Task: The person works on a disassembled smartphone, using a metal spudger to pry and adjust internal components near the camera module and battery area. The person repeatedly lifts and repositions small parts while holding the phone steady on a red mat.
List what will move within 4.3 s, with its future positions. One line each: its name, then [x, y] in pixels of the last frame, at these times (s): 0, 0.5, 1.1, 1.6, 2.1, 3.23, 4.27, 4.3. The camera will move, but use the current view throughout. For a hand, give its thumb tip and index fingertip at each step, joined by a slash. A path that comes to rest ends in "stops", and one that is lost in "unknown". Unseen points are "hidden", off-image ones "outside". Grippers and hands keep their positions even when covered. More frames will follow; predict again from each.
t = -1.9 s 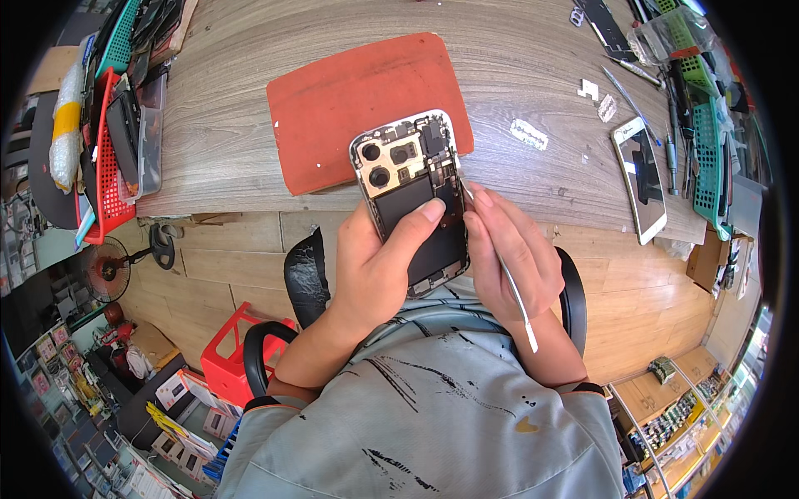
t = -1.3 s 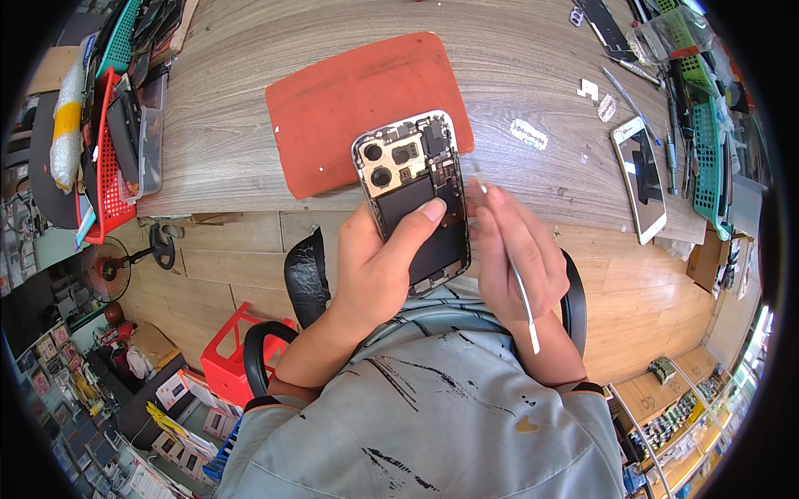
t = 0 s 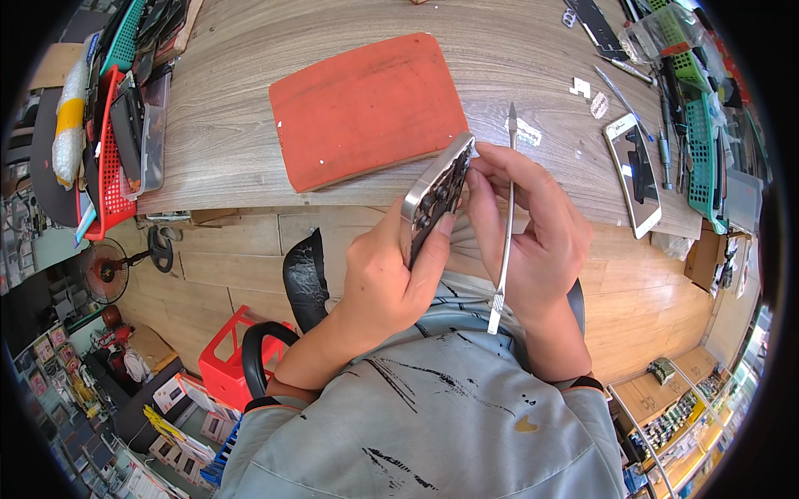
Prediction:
disassembled smartphone: [437, 197] [441, 196] [406, 200] stops
metal spudger: [511, 220] [512, 230] [557, 239] [499, 245] [497, 249] [492, 247] [486, 259] [486, 257]
left hand: [444, 222]/[435, 204] [445, 225]/[439, 203] [424, 196]/[445, 183] [422, 199]/[439, 181] [423, 197]/[436, 180] [422, 203]/[433, 185] stops
right hand: [480, 176]/[484, 144] [484, 173]/[496, 142] [529, 208]/[525, 147] [450, 229]/[470, 180] [441, 224]/[468, 180] [439, 206]/[464, 171] [453, 204]/[461, 176] [453, 203]/[460, 176]

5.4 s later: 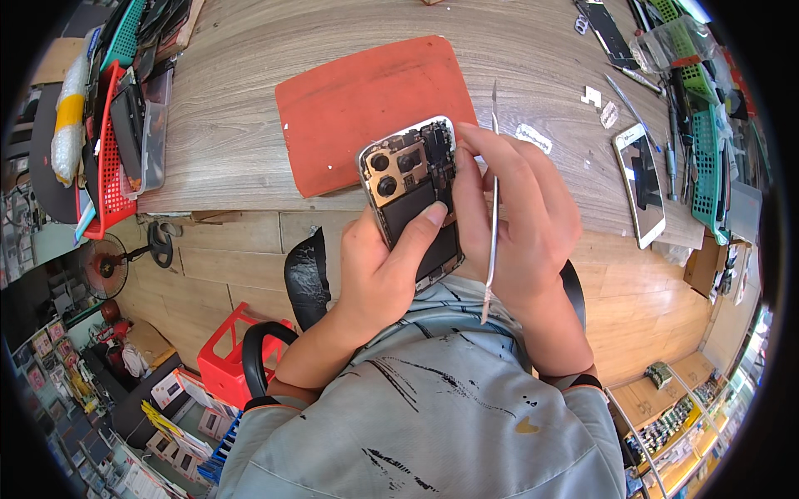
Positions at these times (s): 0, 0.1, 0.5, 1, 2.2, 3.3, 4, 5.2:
metal spudger: [496, 205] [485, 215] [551, 206] [511, 260] [491, 267] [486, 270] [476, 268] [514, 237]
right hand: [467, 158]/[468, 128] [470, 155]/[464, 127] [523, 148]/[528, 114] [468, 231]/[481, 192] [467, 222]/[456, 194] [467, 226]/[454, 191] [463, 224]/[451, 187] [490, 186]/[493, 166]

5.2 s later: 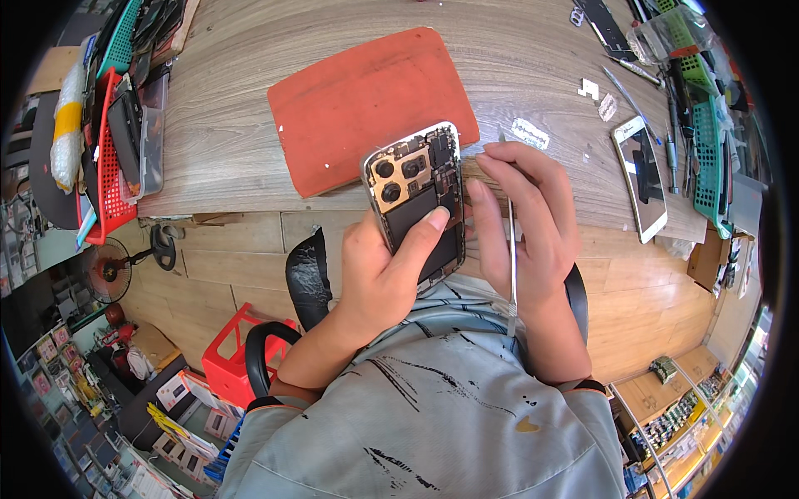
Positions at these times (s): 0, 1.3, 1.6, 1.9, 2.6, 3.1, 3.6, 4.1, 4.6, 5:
disassembled smartphone: [418, 207] [407, 214] [396, 211] stops
metal spudger: [512, 233] [560, 218] [577, 211] [546, 241] [483, 269] [481, 268] [474, 264] [483, 271] [482, 268] [489, 264]
left hand: [438, 216]/[445, 198] [426, 218]/[441, 205] [413, 206]/[435, 193] [416, 205]/[436, 191] [414, 210]/[425, 192] stops
right hand: [486, 181]/[488, 162] [516, 156]/[535, 150] [540, 155]/[541, 142] [510, 200]/[499, 166] [445, 214]/[437, 188] [448, 208]/[438, 183] [446, 205]/[436, 177] [450, 210]/[439, 187] stops

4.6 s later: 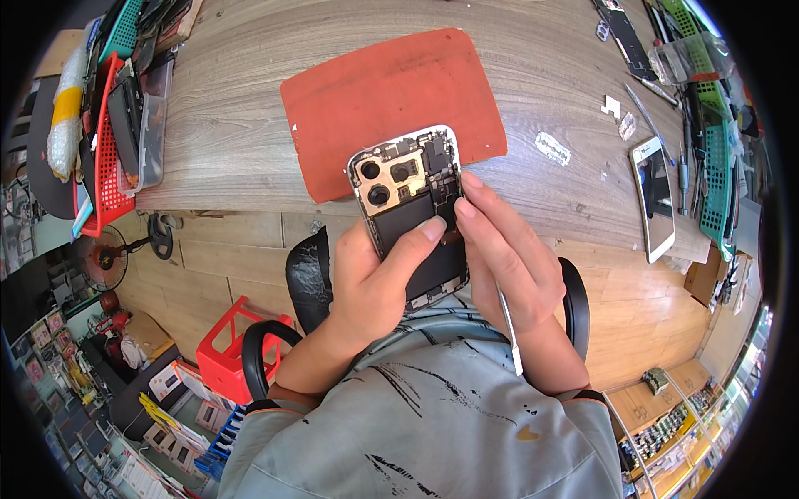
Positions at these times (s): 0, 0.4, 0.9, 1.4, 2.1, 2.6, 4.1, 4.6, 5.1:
disassembled smartphone: [411, 218] [411, 217] [412, 217] [413, 217] [414, 215] [409, 256] [361, 242] [373, 217] [375, 211]
metal spudger: [498, 284] [506, 281] [518, 270] [517, 273] [522, 273] [603, 258] outside [574, 30] [602, 51]
left hand: [429, 224]/[442, 204] [432, 224]/[443, 199] [435, 226]/[446, 198] [436, 226]/[445, 200] [434, 225]/[443, 199] [433, 272]/[460, 243] [358, 251]/[381, 210] [379, 202]/[415, 177] [380, 191]/[420, 167]
right hand: [470, 221]/[461, 195] [471, 219]/[459, 194] [468, 221]/[463, 190] [471, 219]/[468, 190] [480, 218]/[483, 189] [560, 210]/[564, 185] outside outside outside

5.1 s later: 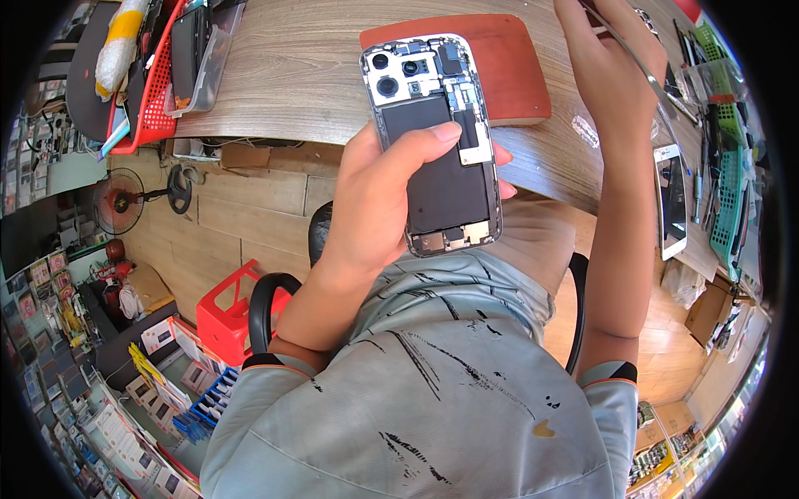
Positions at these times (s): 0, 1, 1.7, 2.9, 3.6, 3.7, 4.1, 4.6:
disassembled smartphone: [433, 145] [418, 185] [431, 180] stops
metal spudger: [630, 52] [633, 289] [541, 241] [497, 220] [541, 217] [537, 219] [510, 233] [512, 233]
left hand: [445, 122]/[475, 119] [430, 183]/[452, 174] [447, 190]/[460, 178] [448, 191]/[454, 173] [451, 187]/[461, 175] [451, 186]/[459, 174] [442, 196]/[457, 169] [440, 195]/[454, 167]
right hand: outside [564, 240]/[563, 194] [508, 200]/[509, 163] [486, 185]/[479, 159] [507, 178]/[513, 139] [502, 181]/[508, 141] [481, 195]/[491, 159] [481, 190]/[489, 155]

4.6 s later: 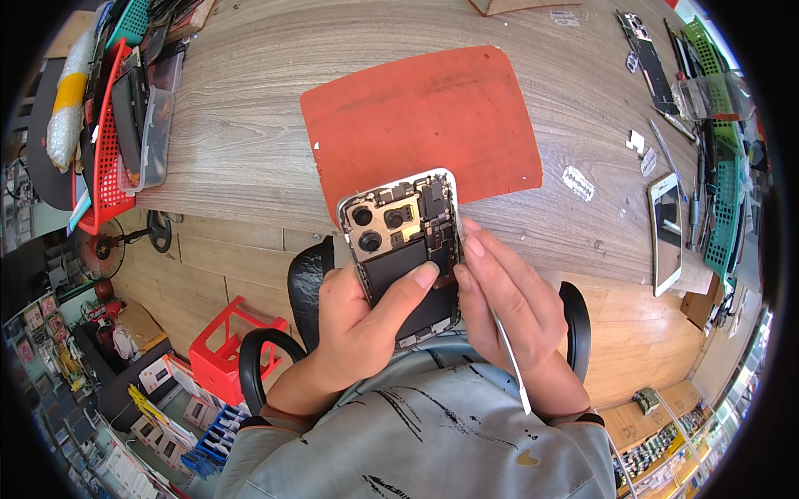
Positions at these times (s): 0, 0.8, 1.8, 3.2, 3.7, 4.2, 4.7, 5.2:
metal spudger: [496, 317] [513, 324] [497, 320] [482, 310] stops
right hand: [461, 264]/[468, 235] [466, 270]/[475, 237] [457, 257]/[469, 229] [455, 250]/[464, 223] [455, 248]/[462, 220] stops

